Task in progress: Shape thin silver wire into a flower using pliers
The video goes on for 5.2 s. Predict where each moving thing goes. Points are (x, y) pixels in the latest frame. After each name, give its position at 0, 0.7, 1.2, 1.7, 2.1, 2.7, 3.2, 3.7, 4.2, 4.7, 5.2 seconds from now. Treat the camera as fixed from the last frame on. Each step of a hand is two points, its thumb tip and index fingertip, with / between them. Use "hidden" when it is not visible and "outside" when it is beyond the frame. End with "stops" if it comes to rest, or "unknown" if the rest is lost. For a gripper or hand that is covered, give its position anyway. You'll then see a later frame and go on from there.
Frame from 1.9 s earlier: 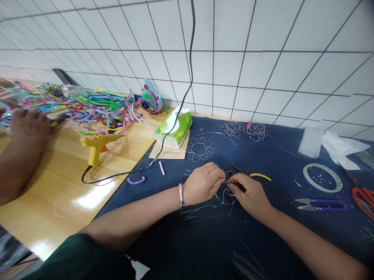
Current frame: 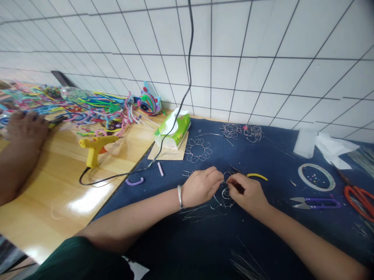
silver wire flower: (223, 195) (221, 194) (220, 194) (219, 194) (220, 198) (219, 198) (216, 199) (216, 198) (216, 197) (213, 190) (212, 189)
left hand: (221, 181)/(222, 180) (219, 176)/(221, 181) (218, 178)/(221, 181) (220, 180)/(223, 182) (222, 182)/(224, 184) (219, 180)/(221, 182) (220, 173)/(221, 178) (220, 172)/(221, 177) (220, 175)/(221, 180) (217, 174)/(219, 176) (214, 171)/(216, 173)
right hand: (232, 186)/(228, 186) (231, 185)/(227, 186) (229, 185)/(225, 185) (228, 188)/(225, 184) (228, 187)/(226, 188) (228, 188)/(226, 190) (231, 193)/(230, 197) (232, 194)/(228, 195) (232, 194)/(227, 188) (247, 179)/(249, 168) (258, 184)/(255, 182)

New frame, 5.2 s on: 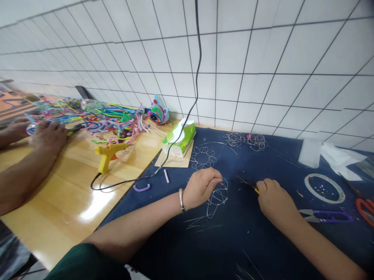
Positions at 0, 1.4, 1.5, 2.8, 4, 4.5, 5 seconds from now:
silver wire flower: (217, 197) (208, 191) (208, 191) (209, 194) (209, 192) stops
yellow-handled pliers: (254, 187) (234, 178) (234, 180) (235, 185) (235, 183) stops
left hand: (219, 179)/(221, 181) (211, 172)/(213, 174) (211, 172)/(214, 173) (216, 178)/(218, 179) (215, 177)/(216, 177) stops
right hand: (262, 194)/(260, 191) (235, 183)/(240, 181) (235, 184)/(240, 182) (236, 188)/(241, 188) (235, 186)/(239, 185) (234, 186)/(239, 185) (233, 187)/(236, 184)

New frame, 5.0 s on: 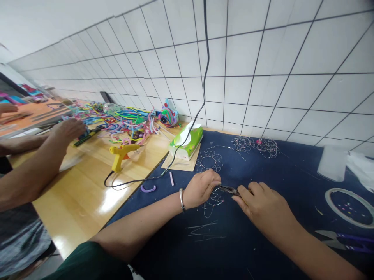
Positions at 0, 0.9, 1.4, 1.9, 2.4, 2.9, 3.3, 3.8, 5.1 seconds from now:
silver wire flower: (213, 200) (214, 200) (214, 199) (214, 200) (215, 202) (214, 201) (214, 197) (217, 197) (226, 204)
yellow-handled pliers: (238, 193) (239, 192) (240, 191) (240, 193) (240, 194) (240, 195) (239, 186) (242, 188) (248, 183)
left hand: (218, 182)/(219, 185) (217, 183)/(220, 184) (218, 184)/(220, 184) (218, 185)/(221, 186) (218, 187)/(221, 187) (217, 186)/(221, 187) (216, 179)/(217, 181) (218, 183)/(221, 185) (230, 185)/(229, 190)
right hand: (239, 197)/(242, 194) (241, 195)/(244, 192) (242, 194)/(244, 189) (241, 196)/(246, 193) (241, 196)/(246, 197) (240, 197)/(245, 199) (241, 190)/(241, 186) (238, 192)/(239, 182) (236, 197)/(234, 200)

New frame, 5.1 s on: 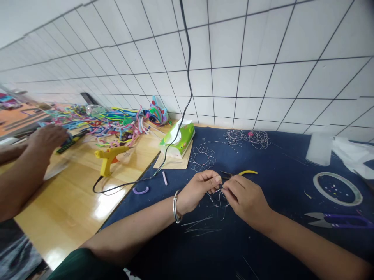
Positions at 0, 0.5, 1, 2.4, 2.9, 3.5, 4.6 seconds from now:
silver wire flower: (218, 198) (217, 199) (214, 197) (210, 188) stops
yellow-handled pliers: (238, 175) (238, 175) (238, 175) (235, 185) (234, 187) stops
left hand: (221, 178)/(221, 184) (220, 179)/(220, 185) (216, 181)/(217, 186) (211, 176)/(213, 180) (213, 179)/(215, 180) (212, 176)/(213, 180) (213, 179)/(214, 181)
right hand: (227, 189)/(226, 192) (228, 190)/(227, 193) (223, 195)/(225, 188) (241, 191)/(235, 183) (240, 192)/(234, 186) (239, 194)/(233, 189) (238, 195)/(232, 188)

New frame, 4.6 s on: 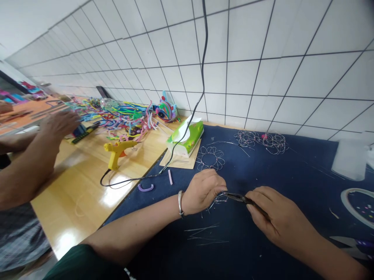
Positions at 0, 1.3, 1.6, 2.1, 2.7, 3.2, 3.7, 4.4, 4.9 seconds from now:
silver wire flower: (219, 200) (218, 201) (220, 202) (219, 206) (218, 207) (213, 204) (215, 202) (214, 205) (214, 206)

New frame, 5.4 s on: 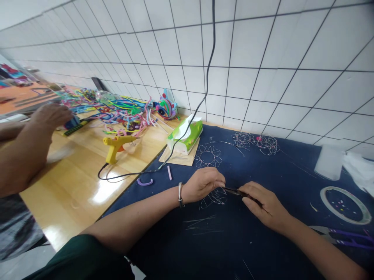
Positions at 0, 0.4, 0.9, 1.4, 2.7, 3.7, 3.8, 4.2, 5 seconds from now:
silver wire flower: (214, 197) (213, 195) (216, 195) (215, 192) (220, 195) (221, 197) (221, 196) (223, 197) (217, 194)
yellow-handled pliers: (243, 194) (240, 200) (244, 192) (245, 190) (233, 185) (233, 187) (236, 187) (237, 188) (240, 184)
left hand: (224, 184)/(224, 185) (222, 181)/(223, 183) (223, 185)/(223, 185) (222, 182)/(223, 181) (224, 186)/(226, 188) (224, 186)/(226, 189) (223, 185)/(226, 188) (222, 179)/(223, 185) (218, 179)/(219, 185)
right hand: (247, 200)/(237, 193) (245, 207)/(235, 196) (249, 200)/(241, 189) (250, 198)/(243, 188) (231, 190)/(228, 188) (234, 191)/(231, 193) (234, 191)/(233, 193) (236, 192)/(234, 196) (240, 190)/(238, 188)

